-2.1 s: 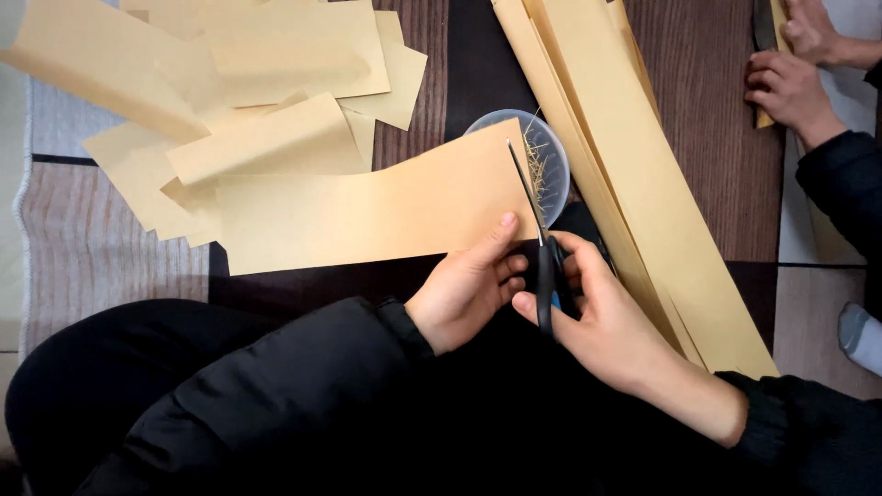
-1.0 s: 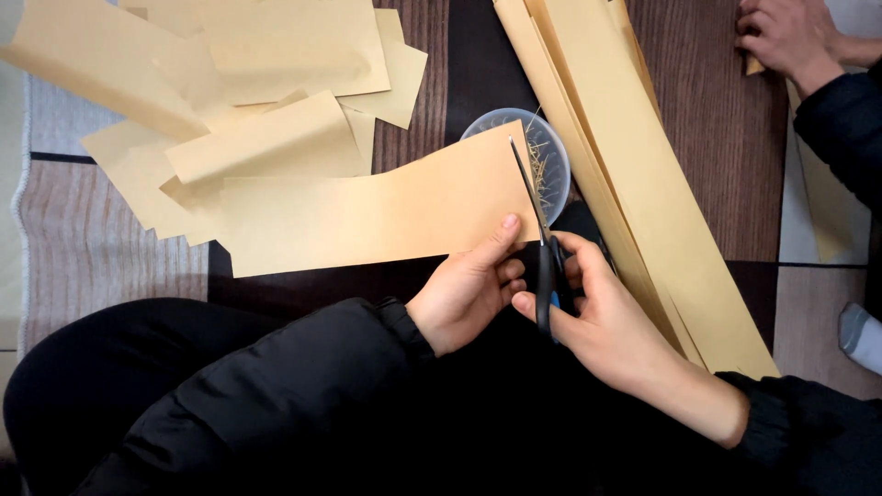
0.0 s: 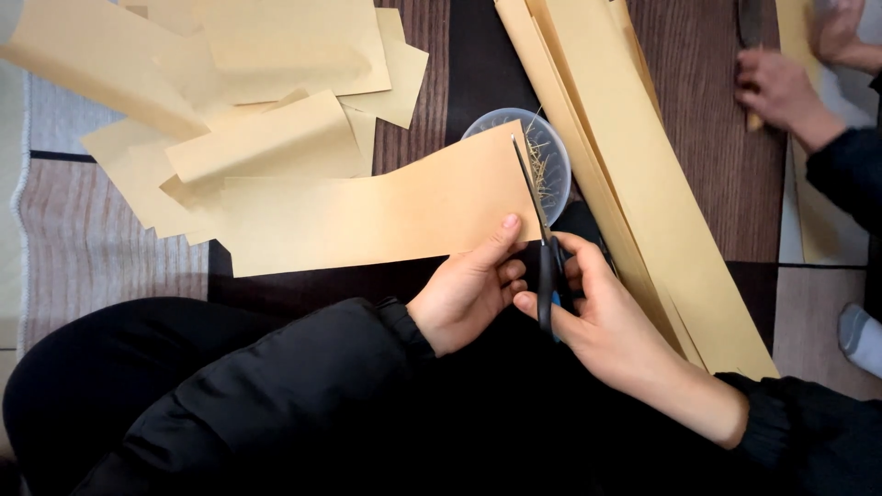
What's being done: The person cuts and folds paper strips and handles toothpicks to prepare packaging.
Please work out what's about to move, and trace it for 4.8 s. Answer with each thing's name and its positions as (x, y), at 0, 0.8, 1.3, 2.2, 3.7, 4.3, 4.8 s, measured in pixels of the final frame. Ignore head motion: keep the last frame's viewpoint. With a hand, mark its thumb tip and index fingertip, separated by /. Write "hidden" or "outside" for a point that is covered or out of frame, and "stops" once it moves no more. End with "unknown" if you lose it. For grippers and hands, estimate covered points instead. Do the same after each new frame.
left hand: (507, 218)/(522, 239) (506, 219)/(521, 241) (504, 221)/(519, 243) (510, 225)/(534, 241) (514, 233)/(547, 256) (514, 233)/(542, 253) (514, 232)/(538, 256)

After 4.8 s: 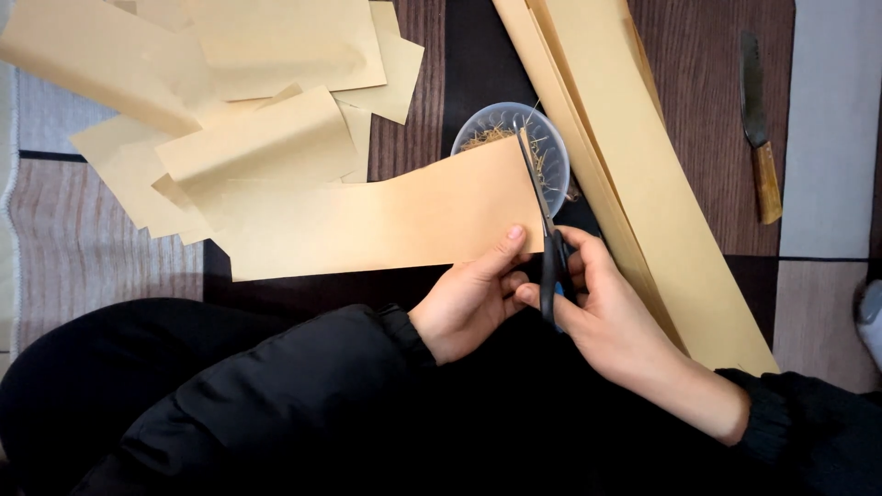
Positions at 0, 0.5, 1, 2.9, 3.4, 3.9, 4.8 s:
black and blue scissors: (550, 238) (550, 237) (552, 239) (553, 321) (481, 271) (491, 271) (457, 266)
tan paper strip: (387, 223) (389, 222) (390, 224) hidden (329, 132) (361, 174) (367, 170)
right hand: (528, 292)/(551, 230) (528, 291)/(548, 232) (528, 292)/(547, 236) (561, 375)/(555, 308) (503, 317)/(500, 274) (509, 284)/(514, 275) (695, 133)/(635, 131)

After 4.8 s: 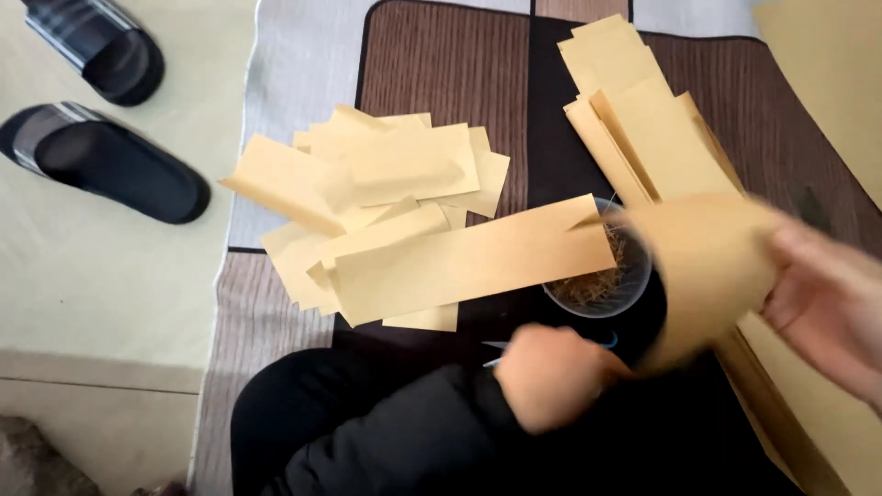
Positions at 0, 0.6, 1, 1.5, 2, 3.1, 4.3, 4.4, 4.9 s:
tan paper strip: (703, 269) (629, 294) (613, 295) (635, 345) (634, 339) (632, 338) (651, 319) (646, 310) (606, 314)
left hand: (605, 381)/(613, 381) (552, 240)/(595, 201) (583, 267)/(565, 191) (612, 287)/(621, 273) (612, 284)/(633, 293) (611, 281)/(634, 298) (594, 299)/(588, 301) (581, 273)/(578, 272) (507, 248)/(507, 248)
right hand: (773, 226)/(713, 221) (661, 336)/(641, 320) (677, 311)/(688, 278) (700, 307)/(693, 295) (702, 306)/(696, 299) (705, 308)/(696, 302) unknown

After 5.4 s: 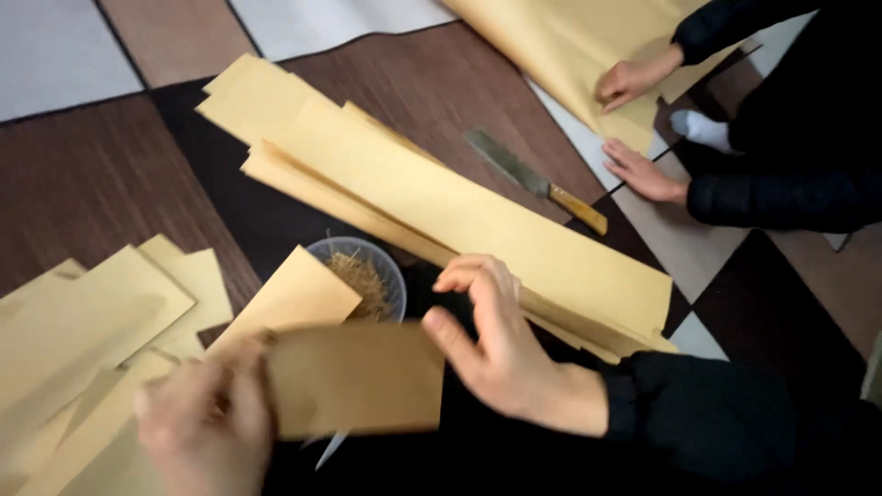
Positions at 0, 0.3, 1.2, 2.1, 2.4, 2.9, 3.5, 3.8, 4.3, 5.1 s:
tan paper strip: (276, 314) (276, 314) (276, 314) (245, 419) outside stops
tan paper strip: (353, 378) (391, 422) (393, 380) (388, 364) (394, 349) (402, 369) (391, 371) (407, 343) (380, 313) (339, 311)
left hand: (259, 350)/(255, 347) (362, 384)/(351, 380) (376, 401)/(364, 395) (259, 348)/(245, 335) (289, 372)/(280, 365) (391, 369)/(379, 344) (345, 365)/(332, 367) (271, 341)/(262, 338) (356, 321)/(344, 309) (312, 339)/(294, 330)
right hand: (435, 315)/(446, 293) (389, 396)/(382, 368) (411, 370)/(414, 365) (437, 341)/(443, 338) (452, 316)/(452, 309) (430, 351)/(430, 340) (438, 341)/(443, 336) (461, 293)/(471, 294) (406, 297)/(404, 268) (404, 304)/(406, 292)

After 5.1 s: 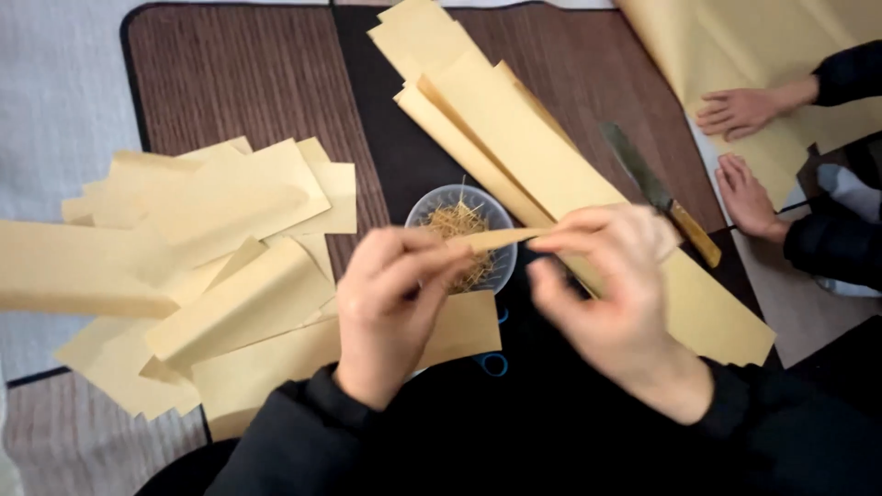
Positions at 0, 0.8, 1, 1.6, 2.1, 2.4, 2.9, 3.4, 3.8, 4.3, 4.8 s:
tan paper strip: (489, 240) (489, 268) (454, 241) (527, 292) (509, 288) (476, 233) (535, 293) (485, 227) (535, 299) (516, 263) (450, 242)
left hand: (459, 257)/(452, 242) (444, 283)/(444, 276) (402, 241)/(396, 239) (514, 303)/(511, 286) (475, 288)/(468, 280) (414, 248)/(408, 244) (526, 298)/(523, 286) (431, 245)/(429, 243) (501, 289)/(500, 283) (511, 293)/(510, 282) (397, 237)/(393, 232)
right hand: (546, 253)/(556, 241) (560, 282)/(576, 271) (594, 259)/(609, 252) (536, 295)/(550, 284) (558, 289)/(575, 280) (606, 257)/(620, 252) (542, 295)/(553, 283) (573, 265)/(590, 260) (545, 292)/(558, 286) (544, 292)/(558, 273) (565, 271)/(580, 269)

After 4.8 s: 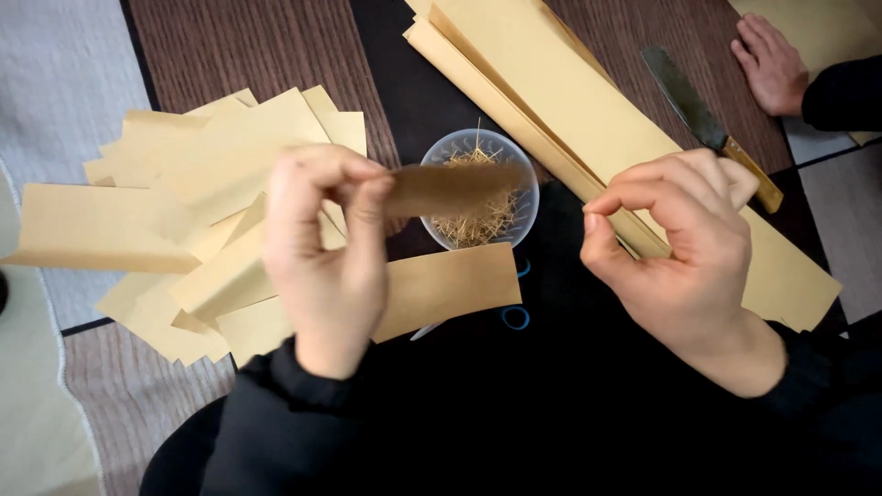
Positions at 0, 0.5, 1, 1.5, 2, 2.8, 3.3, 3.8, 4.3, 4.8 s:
tan paper strip: (452, 189) (551, 252) (487, 180) (551, 253) (485, 175) (396, 172) (489, 234) (504, 235) (514, 213) (443, 235)
left hand: (394, 185)/(387, 179) (536, 255)/(533, 243) (426, 209)/(425, 204) (532, 258)/(528, 252) (437, 208)/(432, 200) (325, 180)/(311, 182) (436, 223)/(426, 220) (480, 252)/(479, 238) (369, 219)/(373, 217) (556, 280)/(561, 240)
right hand: (585, 218)/(602, 215) (552, 247)/(567, 236) (578, 241)/(596, 232) (555, 262)/(575, 248) (577, 244)/(598, 225) (573, 243)/(595, 232) (561, 240)/(577, 230) (547, 251)/(561, 243) (583, 225)/(601, 218) (592, 215)/(581, 211)

